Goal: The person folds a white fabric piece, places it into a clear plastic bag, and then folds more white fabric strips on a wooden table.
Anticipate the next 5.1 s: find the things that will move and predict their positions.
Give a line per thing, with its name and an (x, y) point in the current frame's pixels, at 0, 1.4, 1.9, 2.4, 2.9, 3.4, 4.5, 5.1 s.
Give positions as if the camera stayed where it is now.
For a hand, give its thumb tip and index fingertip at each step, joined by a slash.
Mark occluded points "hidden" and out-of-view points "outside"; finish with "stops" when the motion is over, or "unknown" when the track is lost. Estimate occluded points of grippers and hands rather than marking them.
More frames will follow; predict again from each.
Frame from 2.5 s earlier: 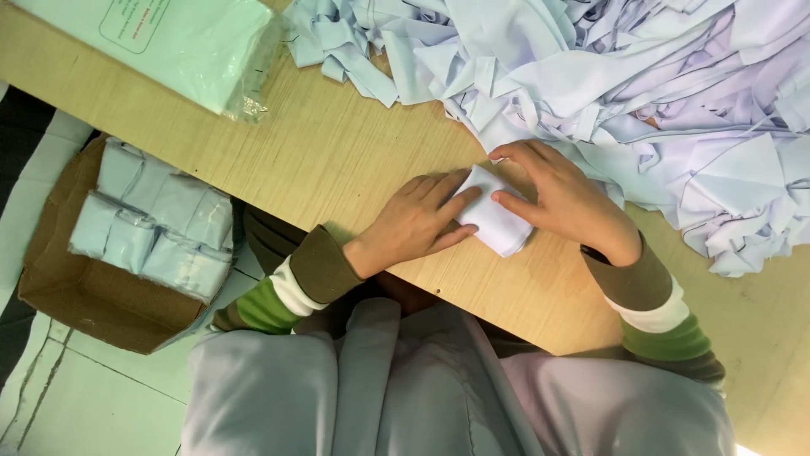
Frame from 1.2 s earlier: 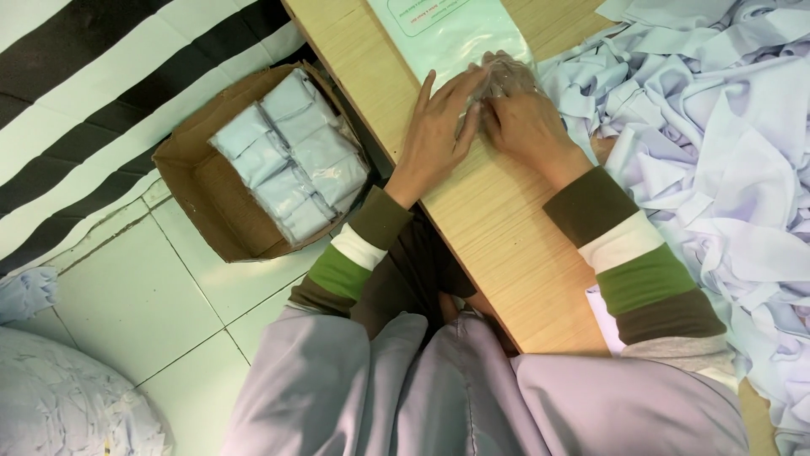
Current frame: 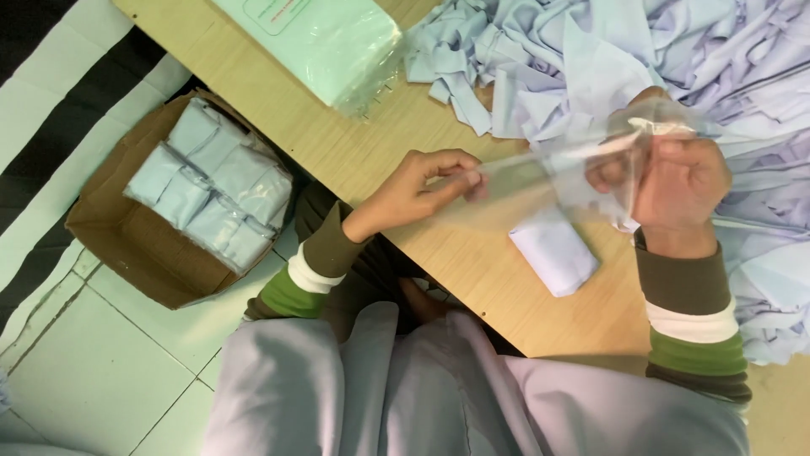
folded white fabric bundle: (553, 252) (553, 252) (553, 252) (541, 259) (543, 255) (577, 260) (623, 194) (627, 199)
clear plastic bag: (570, 171) (557, 276) (557, 210) (559, 207) (559, 203) (560, 192) (544, 203) (544, 203)
left hand: (475, 178)/(485, 184) (594, 310)/(623, 239) (606, 184)/(602, 181) (589, 189)/(595, 176) (583, 180)/(587, 166) (597, 149)/(579, 148) (630, 218)/(647, 143) (659, 196)/(638, 170)
right hand: (665, 149)/(635, 143) (590, 266)/(587, 262) (619, 232)/(604, 226) (556, 282)/(580, 275) (540, 270)/(548, 213) (580, 269)/(572, 231) (634, 214)/(669, 145) (649, 196)/(646, 180)

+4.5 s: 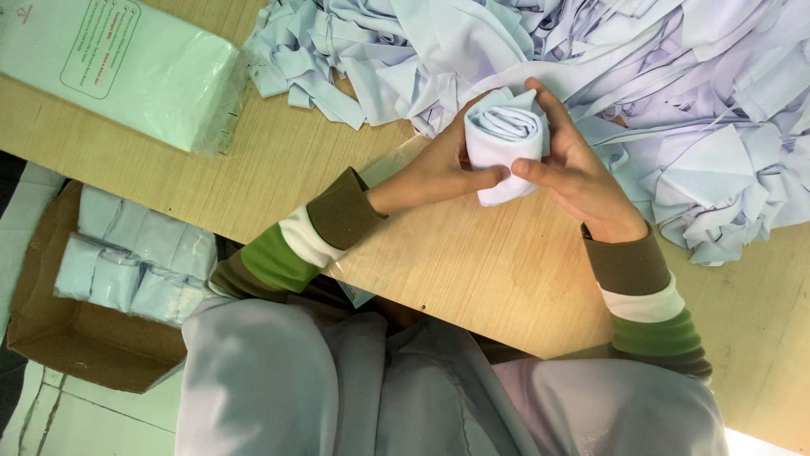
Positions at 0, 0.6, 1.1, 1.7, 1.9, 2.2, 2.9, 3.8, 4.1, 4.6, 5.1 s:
folded white fabric bundle: (506, 146) (509, 151) (580, 115) (620, 93) (632, 89) (601, 100) (562, 120) (530, 166) (513, 195) (498, 182) (510, 140)
clear plastic bag: (395, 190) (395, 190) (412, 199) (448, 205) (453, 208) (453, 209) (460, 215) (458, 235) (458, 245) (453, 192) (455, 122)
left hand: (511, 172)/(504, 88) (515, 146)/(500, 121) (493, 148)/(469, 105) (483, 150)/(492, 127) (486, 162)/(498, 128) (487, 173)/(501, 138) (502, 167)/(510, 146) (507, 169)/(514, 141) (513, 189)/(521, 152) (492, 180)/(500, 105) (501, 205)/(538, 130)
right hand: (508, 170)/(524, 84) (519, 145)/(516, 127) (600, 105)/(588, 79) (646, 87)/(641, 52) (660, 89)/(655, 51) (620, 99)/(626, 69) (574, 128)/(593, 83) (532, 170)/(545, 165) (506, 196)/(524, 201) (511, 169)/(497, 157) (528, 123)/(514, 102)

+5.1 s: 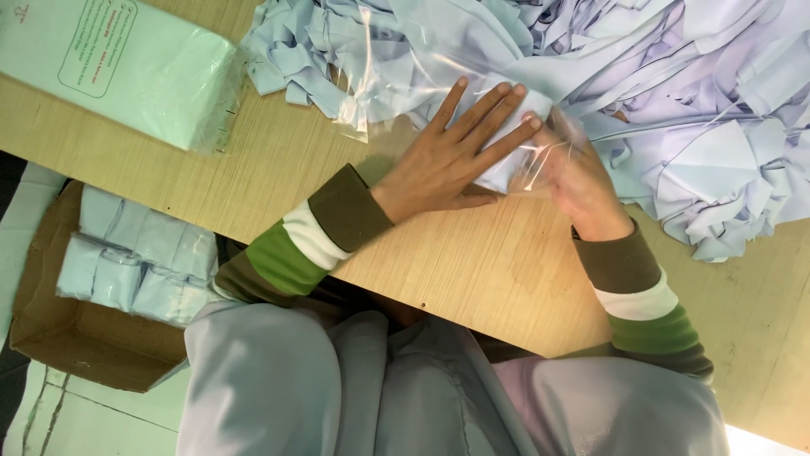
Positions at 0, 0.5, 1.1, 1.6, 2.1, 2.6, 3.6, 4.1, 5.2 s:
folded white fabric bundle: (509, 130) (484, 139) (465, 148) (442, 143) (392, 128) (405, 174) (483, 137) (488, 130) (476, 126)
clear plastic bag: (453, 111) (456, 123) (450, 130) (450, 142) (454, 167) (483, 175) (484, 95) (492, 91) (488, 89)
left hand: (500, 197)/(537, 119) (522, 197)/(544, 143) (526, 210)/(552, 163) (534, 237)/(570, 210) (526, 284)/(573, 243) (425, 165)/(430, 131) (477, 114)/(490, 105) (486, 147)/(482, 121) (473, 142)/(467, 105)
right hand: (526, 113)/(513, 92) (485, 178)/(507, 153) (519, 212)/(500, 196) (515, 185)/(501, 172) (473, 153)/(442, 156) (495, 144)/(455, 144) (521, 120)/(505, 100) (538, 108)/(522, 94) (503, 138)/(506, 98)

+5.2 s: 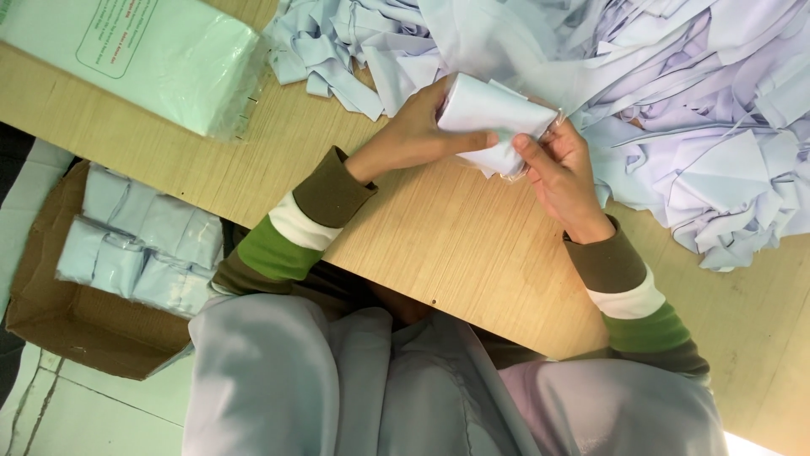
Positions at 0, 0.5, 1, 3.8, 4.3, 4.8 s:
folded white fabric bundle: (495, 124) (381, 137) (354, 110) (500, 104) stops
clear plastic bag: (509, 89) (393, 92) (368, 68) (490, 57) stops
tapered white fabric piece: hidden hidden hidden (665, 154) (666, 169) (707, 178)
left hand: (495, 138)/(489, 102) (391, 127)/(357, 84) (416, 144)/(414, 95) unknown
right hand: (522, 138)/(526, 98) (430, 130)/(427, 102) (447, 113)/(449, 92) (665, 173)/(676, 162) (761, 196)/(746, 186) outside

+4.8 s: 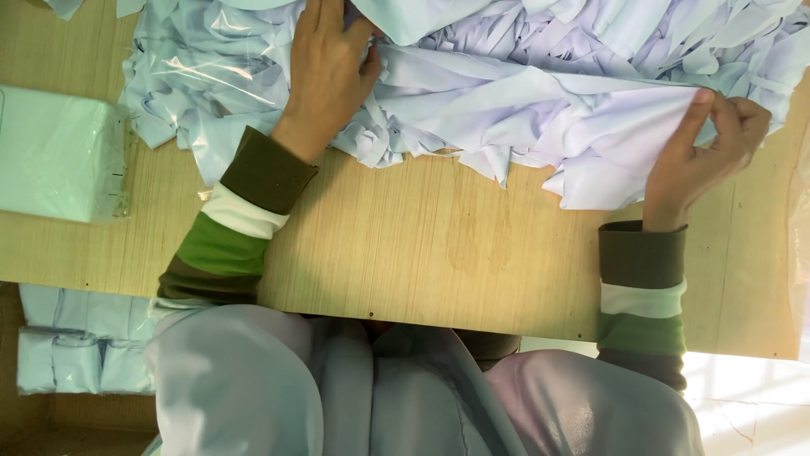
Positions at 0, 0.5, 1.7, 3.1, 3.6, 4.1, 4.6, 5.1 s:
tapered white fabric piece: (582, 124) (645, 173) (487, 202) (441, 197) (428, 197) (427, 203) (502, 299) (420, 205)
left hand: (364, 51)/(367, 39) (466, 167)/(470, 109) (391, 205)/(416, 166) (270, 152)/(269, 148) (284, 127)/(293, 126) (484, 319)/(498, 185) (461, 291)/(538, 230) (308, 177)/(343, 152)
right hand: (711, 93)/(693, 98) (789, 142)/(752, 73) (638, 221)/(608, 174) (581, 241)/(577, 239) (525, 208)/(536, 196) (522, 253)/(498, 226) (552, 259)/(503, 235) (539, 229)/(543, 233)

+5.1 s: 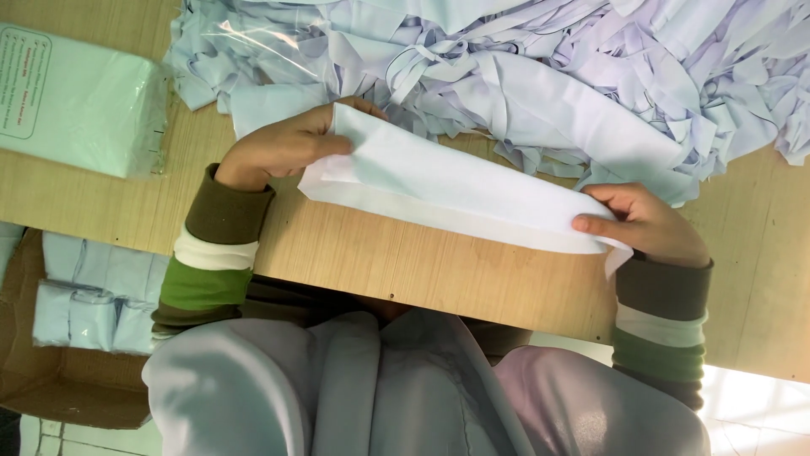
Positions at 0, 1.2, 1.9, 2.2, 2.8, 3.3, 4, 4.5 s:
tapered white fabric piece: (456, 186) (467, 218) (469, 202) (465, 192) (424, 185) (426, 185) (448, 203) (451, 203)
left hand: (349, 146)/(385, 125) (343, 180)/(316, 198) (359, 136)/(356, 141) (376, 122)/(364, 108) (361, 109)/(362, 107) (361, 112)/(362, 111) (382, 133)/(384, 132) (374, 140)/(382, 137)
right hand: (573, 222)/(576, 227) (630, 221)/(639, 229) (636, 214)/(647, 200) (638, 208)/(653, 199) (469, 211)/(479, 180) (547, 196)/(558, 209) (557, 236)/(573, 240) (562, 207)/(565, 190)

